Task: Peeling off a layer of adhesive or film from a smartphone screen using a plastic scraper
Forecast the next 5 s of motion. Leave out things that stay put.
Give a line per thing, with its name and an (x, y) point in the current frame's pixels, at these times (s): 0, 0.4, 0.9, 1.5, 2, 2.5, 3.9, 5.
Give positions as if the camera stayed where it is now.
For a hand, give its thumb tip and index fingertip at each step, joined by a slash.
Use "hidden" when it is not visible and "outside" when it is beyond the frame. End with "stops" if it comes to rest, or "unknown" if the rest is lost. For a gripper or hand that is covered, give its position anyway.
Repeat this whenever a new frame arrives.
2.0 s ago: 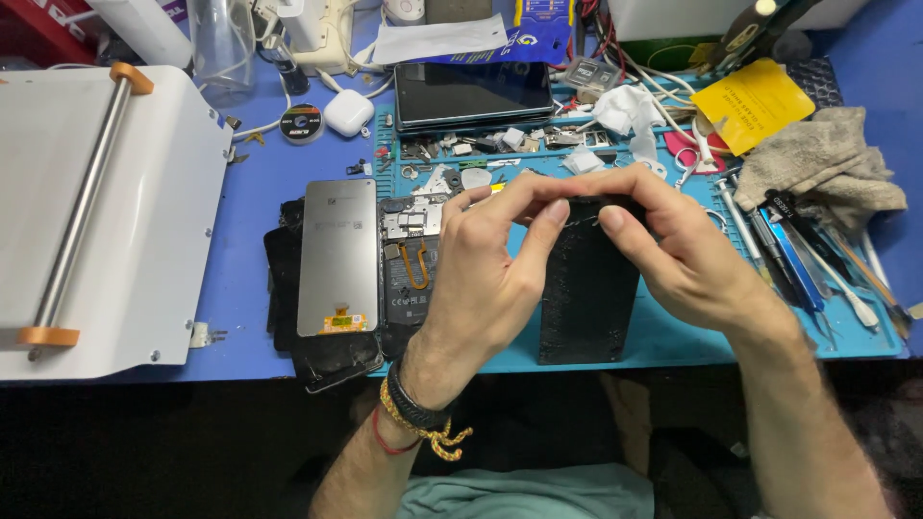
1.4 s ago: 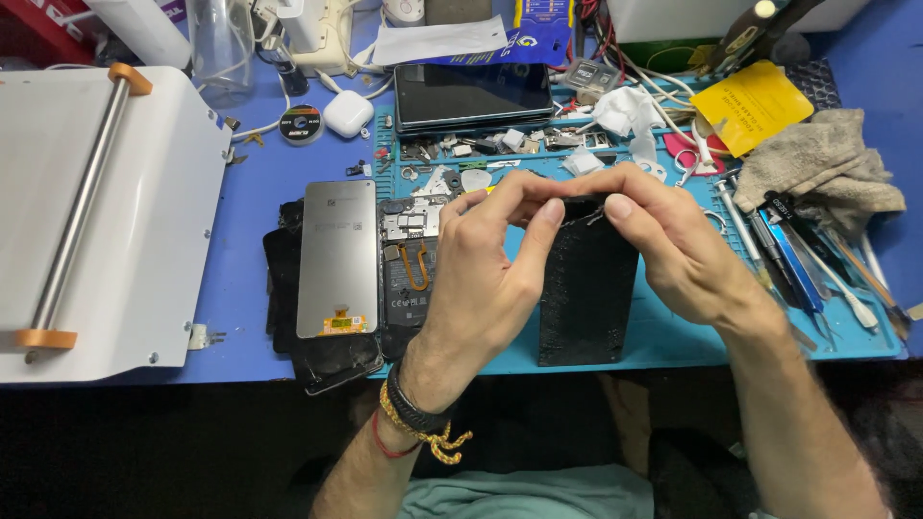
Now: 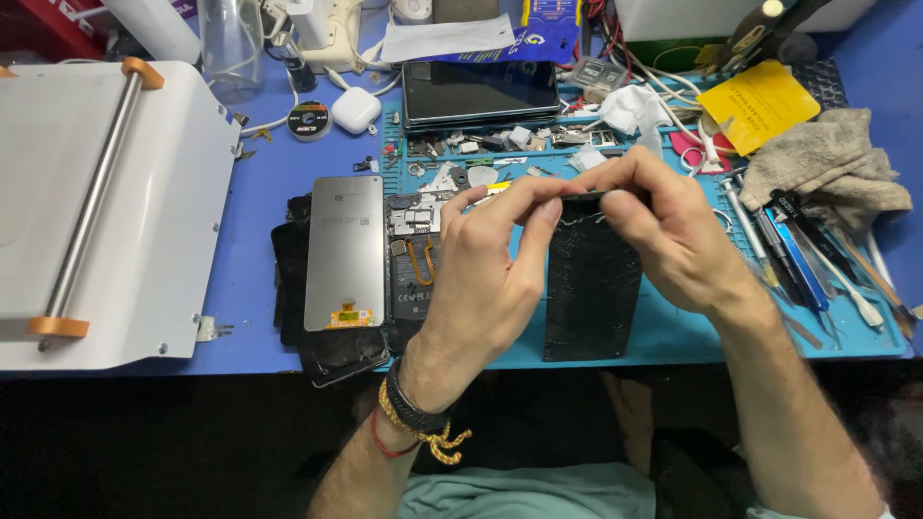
left hand: (554, 204)/(579, 197) (555, 205)/(577, 196) (550, 205)/(575, 195) (549, 207)/(573, 196) (575, 204)/(580, 203) (576, 202)/(587, 203) (579, 207)/(596, 197) (571, 203)/(576, 225)
right hand: (609, 194)/(580, 191) (617, 207)/(575, 186) (615, 202)/(572, 184) (678, 180)/(694, 183) (633, 206)/(635, 184) (617, 206)/(613, 210) (613, 217)/(617, 202) (606, 215)/(618, 204)

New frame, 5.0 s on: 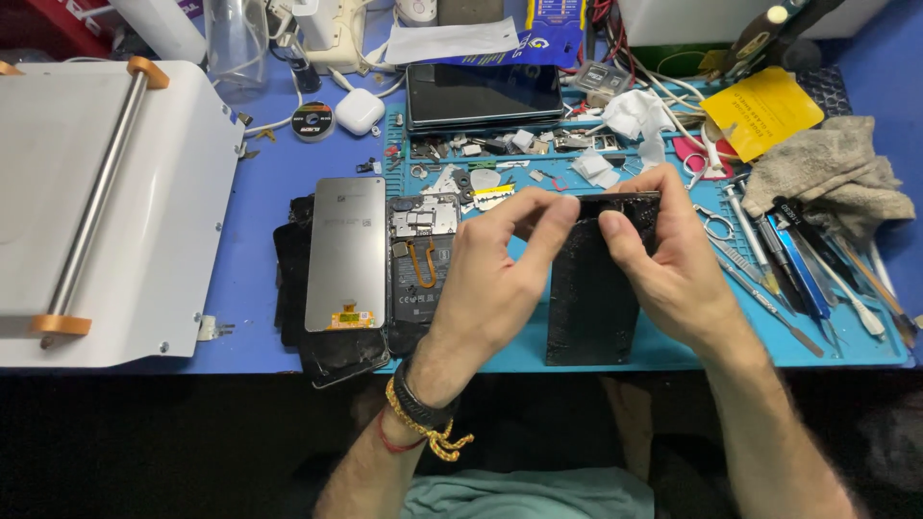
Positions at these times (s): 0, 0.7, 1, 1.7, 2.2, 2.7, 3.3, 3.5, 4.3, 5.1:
left hand: (572, 205)/(577, 227) (564, 214)/(561, 238) (562, 230)/(576, 233) (563, 223)/(561, 232) (570, 228)/(574, 236) (574, 226)/(579, 238) (572, 232)/(576, 238) (565, 229)/(568, 234) (568, 231)/(568, 240) (552, 261)/(561, 246)
right hand: (607, 217)/(619, 206) (596, 221)/(611, 203) (603, 193)/(601, 202) (592, 207)/(592, 190) (582, 230)/(604, 211) (606, 236)/(605, 207) (597, 213)/(618, 206) (605, 206)/(598, 199) (630, 207)/(605, 198) (627, 299)/(621, 280)

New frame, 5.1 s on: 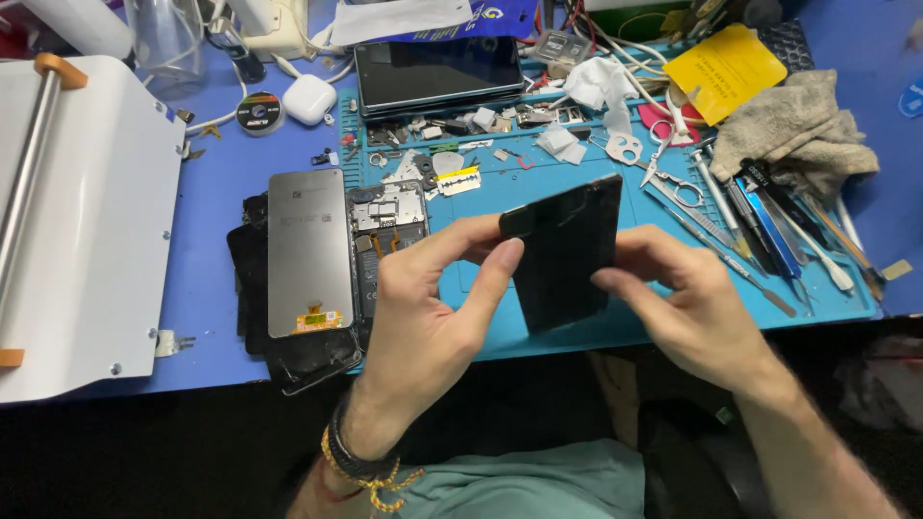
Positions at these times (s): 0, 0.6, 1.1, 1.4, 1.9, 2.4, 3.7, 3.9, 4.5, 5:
cracked black smartphone screen: (564, 255) (577, 287) (571, 290) (571, 291) (581, 282) (591, 281) (565, 281) (565, 281) (569, 275) (566, 271)
yellow plastic scraper card: (724, 72) (724, 72) hidden hidden hidden (720, 104) (583, 409) (631, 376) (659, 354) (639, 351)
left hand: (515, 248)/(524, 231) (462, 345)/(469, 337) (437, 325)/(447, 317) (449, 310)/(454, 295) (538, 319)/(516, 255) (553, 312)/(541, 259) (540, 392)/(555, 388) (521, 329)/(490, 265) (532, 335)/(495, 223) (542, 342)/(496, 219)
right hand: (601, 278)/(594, 260) (588, 252)/(571, 247) (582, 334)/(552, 250) (584, 328)/(553, 250) (652, 248)/(615, 243) (769, 99)/(775, 95) (598, 426)/(595, 393) (624, 385)/(612, 365) (644, 367)/(645, 347) (644, 356)/(626, 340)

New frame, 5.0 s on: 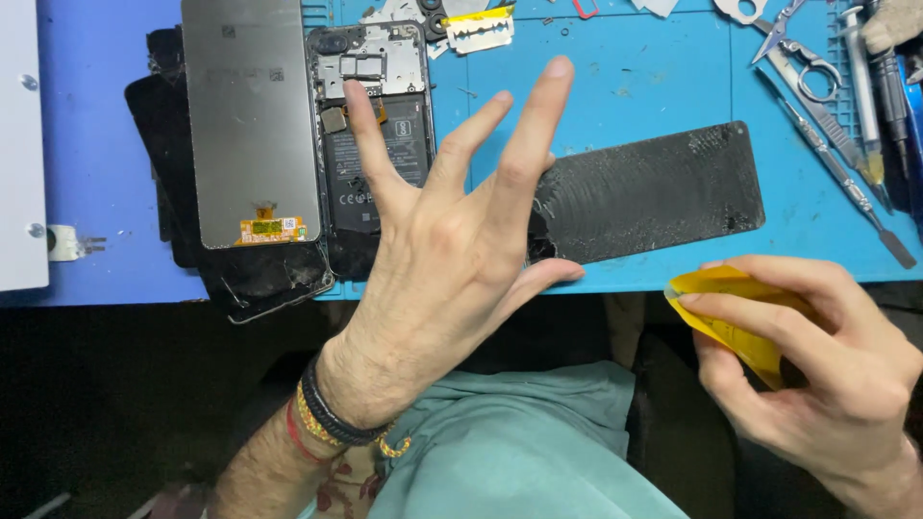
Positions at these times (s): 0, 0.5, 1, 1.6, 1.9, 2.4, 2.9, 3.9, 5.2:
cracked black smartphone screen: (642, 196) (567, 189) (572, 180) (592, 189) (588, 187) (594, 187) (595, 186) (602, 178) (606, 175)
yellow plastic scraper card: (736, 324) (596, 281) (554, 253) (567, 260) (564, 255) (558, 239) (555, 246) (557, 229) (561, 219)
left hand: (574, 281)/(550, 103) (491, 332)/(530, 285) (485, 314)/(527, 270) (518, 310)/(529, 274) (520, 304)/(524, 270) (520, 316)/(529, 277) (524, 306)/(532, 272) (524, 311)/(535, 274) (532, 313)/(542, 276)
right hand: (713, 315)/(697, 294) (566, 270)/(553, 246) (543, 245)/(539, 233) (553, 262)/(543, 241) (557, 250)/(541, 236) (555, 237)/(532, 216) (548, 241)/(529, 227) (543, 209)/(527, 204) (543, 202)/(536, 199)

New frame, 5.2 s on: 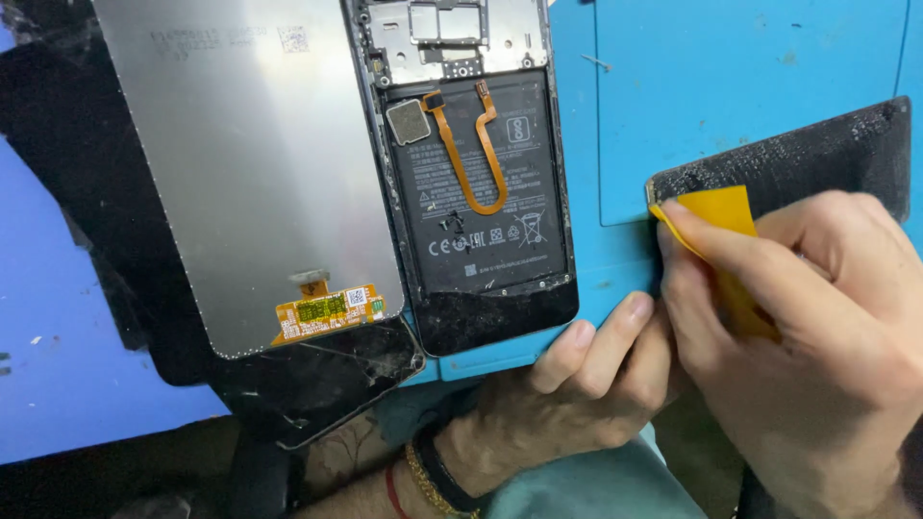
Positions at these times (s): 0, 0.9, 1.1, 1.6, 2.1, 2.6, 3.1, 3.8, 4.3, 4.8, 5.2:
yellow plastic scraper card: (718, 241) (728, 268) (721, 238) (719, 233) (711, 256) (713, 260) (720, 262) (720, 238) (721, 251) (719, 258) (726, 219)
right hand: (680, 214)/(677, 212) (692, 246)/(675, 235) (682, 203)/(673, 207) (692, 212)/(671, 215) (690, 244)/(666, 232) (687, 245)/(671, 243) (694, 249)/(672, 241) (694, 220)/(677, 217) (705, 239)/(674, 233) (696, 245)/(673, 241) (691, 208)/(682, 201)

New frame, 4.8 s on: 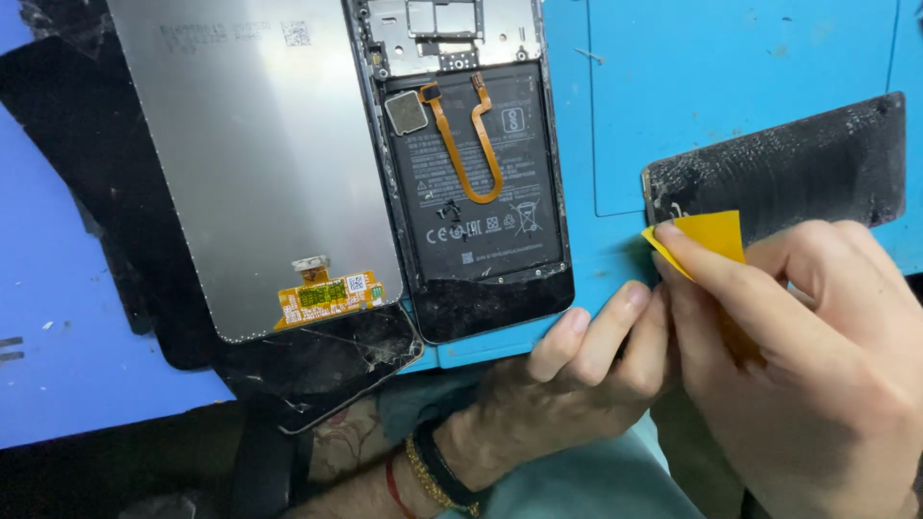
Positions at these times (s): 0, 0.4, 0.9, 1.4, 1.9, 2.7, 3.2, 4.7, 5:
cracked black smartphone screen: (776, 182) (783, 167) (802, 130) (858, 116) (849, 127) (805, 184) (802, 168) (913, 163) (809, 175)
yellow plastic scraper card: (708, 248) (713, 209) (705, 171) (713, 156) (716, 163) (721, 231) (725, 210) (719, 124) (715, 220)
left hand: (666, 342)/(680, 291) (668, 343)/(672, 302) (667, 356)/(672, 308) (671, 356)/(677, 310) (679, 354)/(678, 313) (668, 355)/(681, 309) (671, 354)/(682, 305) (673, 355)/(678, 316) (673, 353)/(684, 304)
right hand: (686, 236)/(663, 232) (679, 199)/(670, 192) (668, 158)/(666, 177) (676, 144)/(675, 159) (680, 157)/(681, 163) (692, 235)/(693, 212) (698, 210)/(692, 204) (693, 121)/(696, 133) (712, 221)/(690, 216)

